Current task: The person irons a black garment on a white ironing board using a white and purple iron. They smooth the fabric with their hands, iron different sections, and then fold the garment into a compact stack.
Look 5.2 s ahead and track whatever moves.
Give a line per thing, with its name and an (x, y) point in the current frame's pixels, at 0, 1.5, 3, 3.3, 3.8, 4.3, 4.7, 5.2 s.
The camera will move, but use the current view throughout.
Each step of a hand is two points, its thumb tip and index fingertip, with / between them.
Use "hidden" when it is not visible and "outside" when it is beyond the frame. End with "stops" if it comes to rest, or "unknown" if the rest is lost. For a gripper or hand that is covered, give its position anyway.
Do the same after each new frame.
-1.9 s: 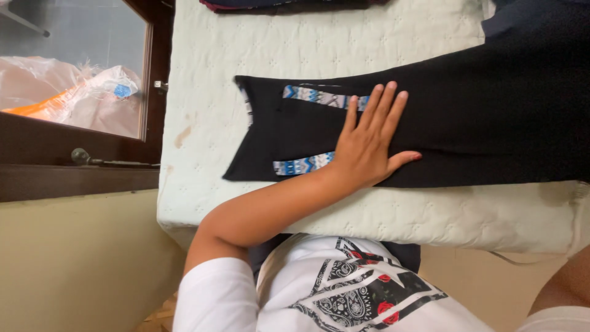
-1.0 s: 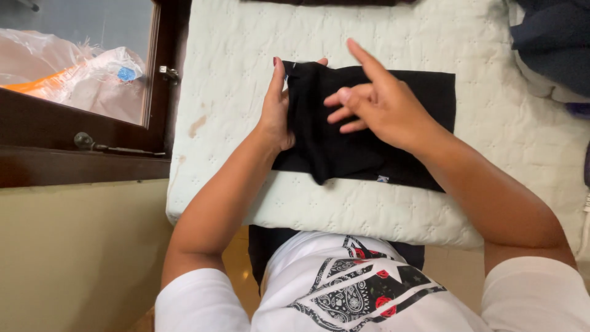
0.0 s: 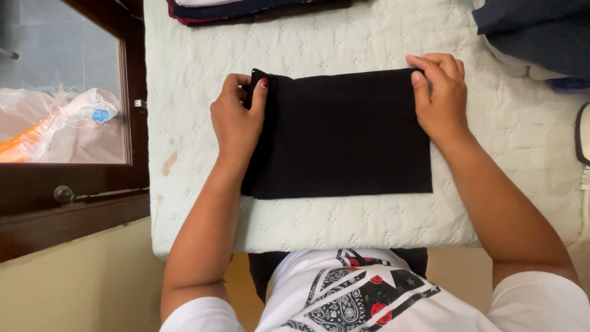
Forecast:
white and purple iron: (584, 134) (584, 134) (584, 134) outside (404, 155) (318, 160) (397, 171) (348, 170)
left hand: (262, 82)/(256, 89) (307, 85)/(275, 52) (263, 124)/(261, 79) (274, 103)/(285, 80) (252, 95)/(258, 87) (237, 93)/(249, 90) (231, 100)/(249, 93) (238, 99)/(248, 92)
right hand: (418, 74)/(408, 59) (359, 130)/(357, 84) outside outside (391, 156)/(394, 128) (283, 184)/(304, 159) (387, 181)/(403, 161) (319, 193)/(344, 171)

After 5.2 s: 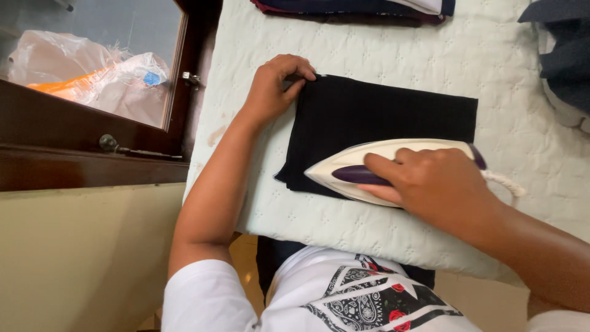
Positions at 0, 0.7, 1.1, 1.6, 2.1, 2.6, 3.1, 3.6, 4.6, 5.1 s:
white and purple iron: (398, 172) (450, 155) (452, 142) (451, 128) (491, 137) (477, 145) (505, 163) (388, 163) (489, 144) (529, 154)
left hand: (298, 85)/(311, 80) (323, 102)/(329, 60) (329, 110)/(326, 71) (337, 108)/(327, 69) (335, 119)/(326, 79) (329, 106)/(340, 76) (329, 108)/(340, 77) (313, 100)/(330, 83) (384, 153)/(369, 101) (377, 149)/(365, 99)
right hand: (361, 188)/(392, 172) (459, 144)/(455, 114) (446, 124)/(444, 96) (443, 108)/(436, 74) (488, 108)/(489, 79) (466, 140)/(466, 107) (503, 148)/(505, 119) (372, 168)/(335, 159) (477, 129)/(471, 99) (529, 124)/(536, 98)

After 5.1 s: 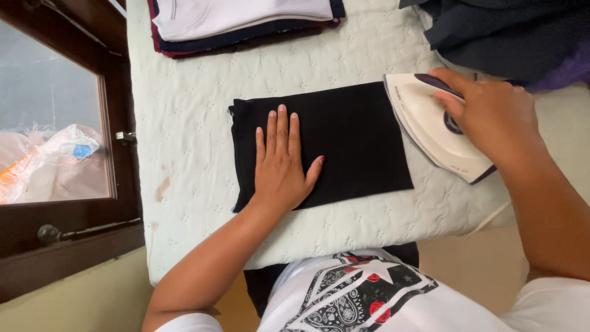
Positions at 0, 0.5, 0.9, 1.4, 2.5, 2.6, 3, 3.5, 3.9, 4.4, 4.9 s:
white and purple iron: (441, 124) (374, 150) (440, 127) (363, 172) (342, 172) (367, 167) (392, 136) (369, 115) (416, 117) (461, 135) (553, 126)
left hand: (321, 155)/(294, 114) (283, 138)/(265, 106) (283, 138)/(263, 105) (261, 128)/(257, 97) (239, 124)/(243, 103) (239, 125)/(243, 103) (285, 138)/(262, 104) stops
right hand: (437, 96)/(436, 72) (365, 137)/(357, 107) (435, 102)/(436, 76) (342, 185)/(319, 169) (323, 192)/(296, 186) (345, 182)/(322, 167) (380, 122)/(372, 94) (351, 93)/(347, 68) (408, 94)/(407, 67) (459, 111)/(466, 87) outside/(583, 159)

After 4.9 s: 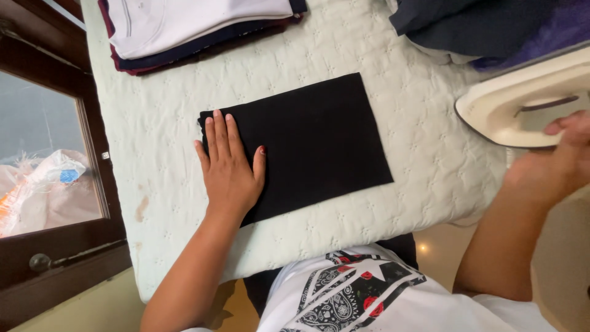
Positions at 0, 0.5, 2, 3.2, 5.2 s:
black shirt with patterned trim: (295, 149) (295, 149) (315, 167) (293, 136) (292, 140)
white and purple iron: (533, 103) (523, 99) (500, 108) (500, 108) (441, 79)
left hand: (260, 149)/(228, 117) (275, 161)/(241, 121) (219, 200)/(224, 195) (233, 192)/(205, 160) (183, 121)/(184, 114)
right hand: (582, 121)/(568, 135) (552, 124)/(570, 116) (382, 130)/(375, 131) (373, 146)/(365, 118) (445, 80)/(455, 53)

